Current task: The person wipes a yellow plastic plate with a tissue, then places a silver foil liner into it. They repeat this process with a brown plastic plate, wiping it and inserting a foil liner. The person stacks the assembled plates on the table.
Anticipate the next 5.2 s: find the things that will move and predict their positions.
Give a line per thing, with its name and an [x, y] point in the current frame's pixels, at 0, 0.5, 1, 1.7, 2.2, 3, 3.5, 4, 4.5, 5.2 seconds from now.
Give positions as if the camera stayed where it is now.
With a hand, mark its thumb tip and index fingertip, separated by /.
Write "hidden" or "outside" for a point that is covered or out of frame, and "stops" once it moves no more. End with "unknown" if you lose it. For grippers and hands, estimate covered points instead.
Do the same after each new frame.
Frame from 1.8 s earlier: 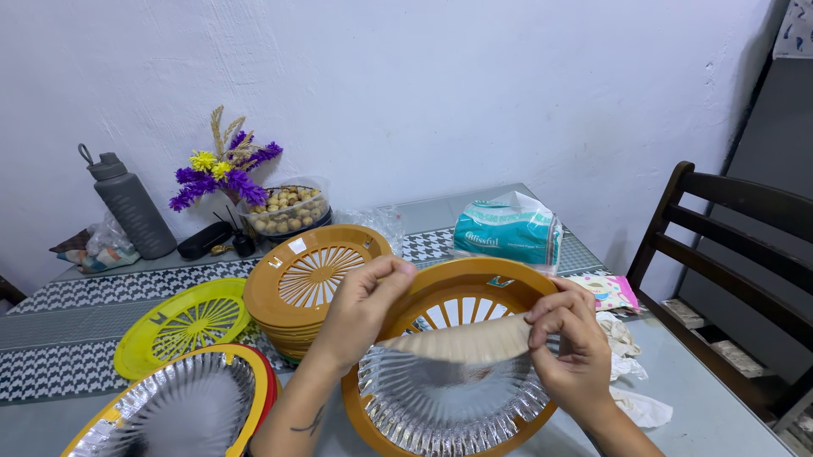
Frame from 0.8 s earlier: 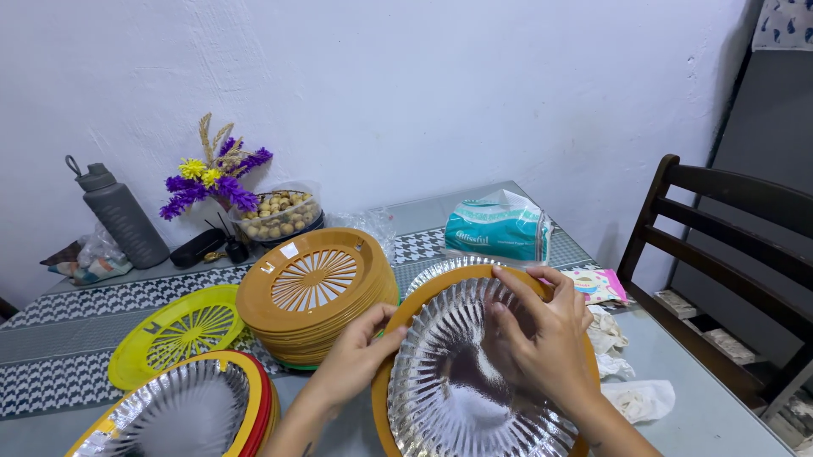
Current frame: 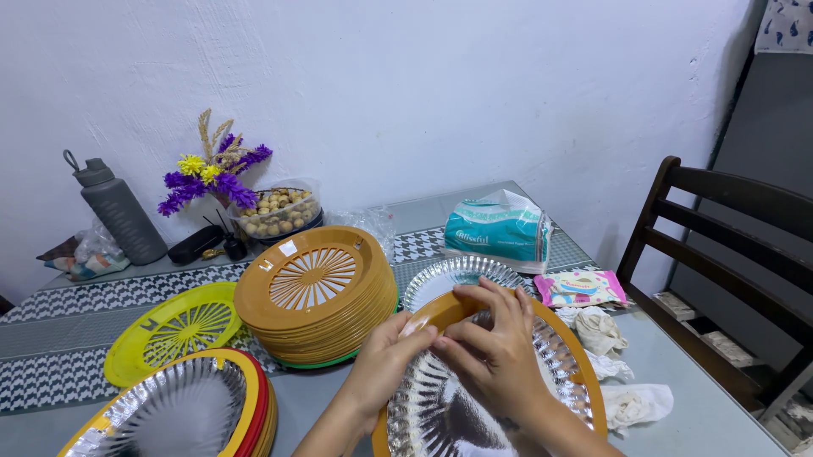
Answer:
brown plastic plate: [489, 394] [499, 396] [496, 405] [499, 401] [427, 358] [463, 430] [467, 433] [467, 430] [466, 431] [441, 327]
silver foil liner: [486, 400] [499, 403] [495, 408] [500, 407] [427, 360] [463, 433] [467, 435] [464, 434] [466, 434] [439, 324]
left hand: [428, 332]/[440, 326] [432, 357]/[427, 324] [429, 373]/[424, 353] [436, 359]/[418, 347] [358, 324]/[343, 297] [435, 357]/[432, 334] [432, 358]/[435, 332] [440, 361]/[443, 335] [436, 355]/[435, 334] [373, 341]/[367, 314]
right hand: [441, 347]/[449, 336] [446, 355]/[445, 344] [437, 370]/[436, 361] [450, 343]/[448, 319] [491, 305]/[487, 295] [452, 354]/[450, 322] [449, 362]/[445, 337] [455, 353]/[464, 332] [460, 350]/[452, 321] [524, 286]/[525, 286]

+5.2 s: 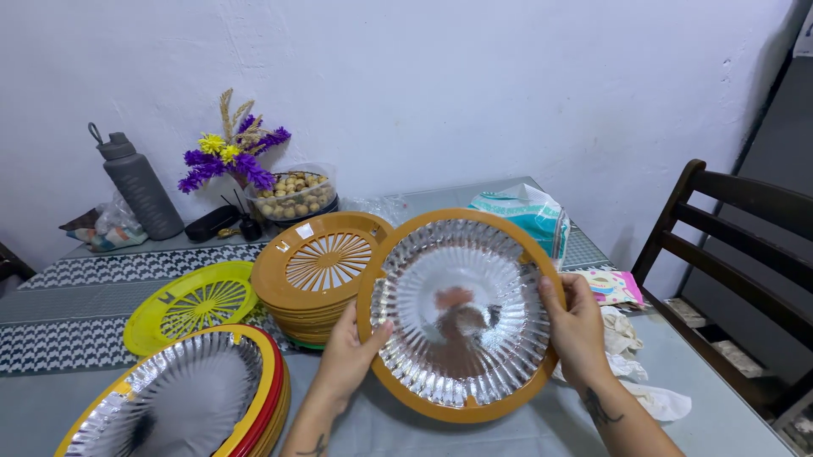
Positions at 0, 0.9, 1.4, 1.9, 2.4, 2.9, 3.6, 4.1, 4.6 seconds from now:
brown plastic plate: [460, 315] [156, 377] [168, 419] [153, 409] stops
silver foil liner: [459, 312] [159, 373] [167, 415] [151, 408] stops
brown plastic plate: [325, 260] [325, 260] [325, 260] [321, 260] [310, 253] [273, 186] [477, 322] [490, 338] [475, 336]
crumpled white tissue: [656, 402] [656, 402] [656, 402] [656, 402] [656, 402] [615, 396] [535, 254] [401, 271] [424, 244]
left hand: [389, 325]/[383, 299] [70, 419]/[53, 407] outside [294, 288]/[247, 297] [259, 269]/[223, 278] [213, 236]/[201, 228] [406, 343]/[412, 321] [412, 358]/[411, 320] [408, 360]/[416, 327]
right hand: [543, 281]/[543, 281] [530, 283]/[523, 276] [530, 287]/[526, 282] [583, 272]/[583, 269] [578, 303]/[586, 304] [609, 391]/[622, 384] [565, 243]/[569, 232] [409, 295]/[400, 268] [429, 257]/[426, 226]

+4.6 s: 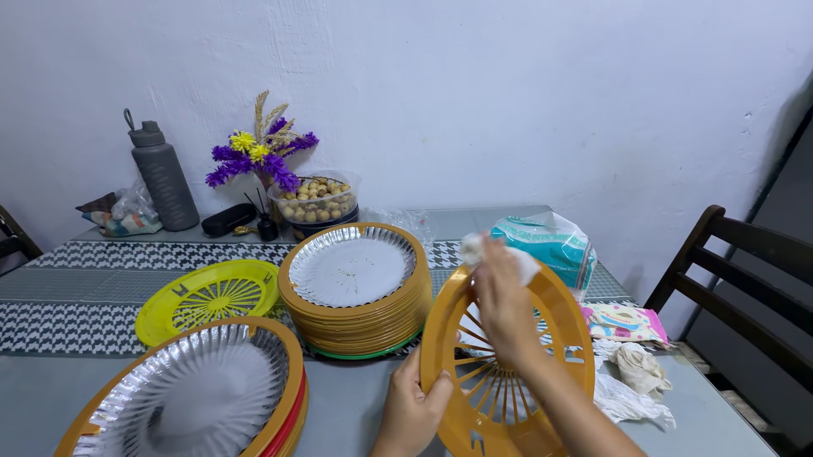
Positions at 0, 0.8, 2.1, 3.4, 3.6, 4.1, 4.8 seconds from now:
brown plastic plate: [508, 358] [511, 353] [515, 352] [521, 371] [524, 372] [516, 357] [535, 397]
crumpled white tissue: [500, 259] [475, 268] [507, 279] [474, 316] [487, 300] [549, 298] [560, 317]
left hand: [443, 377]/[453, 344] [447, 374]/[450, 348] [451, 379]/[459, 343] [458, 390]/[464, 356] [460, 396]/[469, 356] [447, 385]/[459, 344] [453, 391]/[460, 339]
right hand: [478, 273]/[474, 243] [463, 290]/[458, 260] [493, 272]/[503, 263] [474, 301]/[474, 289] [488, 286]/[489, 277] [545, 278]/[553, 245] [527, 312]/[534, 274]

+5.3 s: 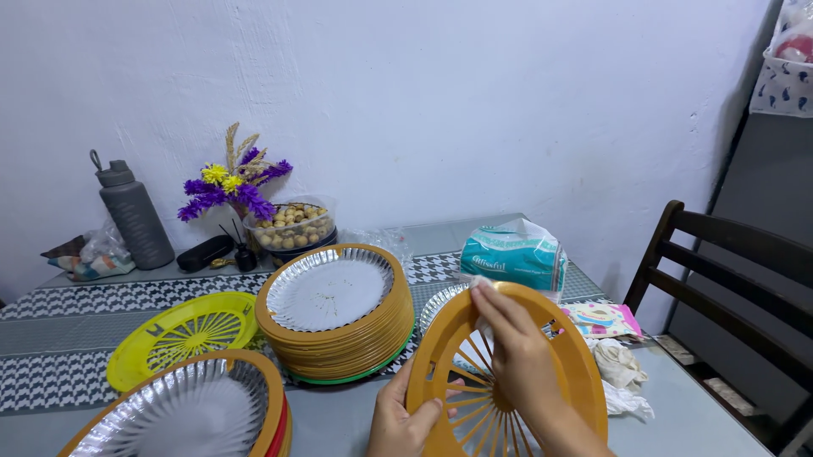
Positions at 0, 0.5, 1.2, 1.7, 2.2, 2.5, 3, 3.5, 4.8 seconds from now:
crumpled white tissue: [483, 302] [446, 328] [441, 324] [435, 335] [447, 330] [434, 368] [444, 393] [440, 387] [513, 297]
left hand: [433, 402]/[433, 348] [441, 399]/[440, 348] [434, 395]/[437, 360] [436, 399]/[435, 353] [442, 402]/[445, 358] [443, 393]/[446, 364] [444, 399]/[445, 362] [444, 401]/[440, 367] [439, 391]/[444, 353]
right hand: [486, 325]/[475, 290] [459, 367]/[433, 328] [450, 356]/[437, 328] [437, 365]/[433, 343] [447, 343]/[449, 324] [431, 372]/[431, 356] [426, 384]/[432, 373] [427, 381]/[436, 368] [514, 295]/[516, 266]

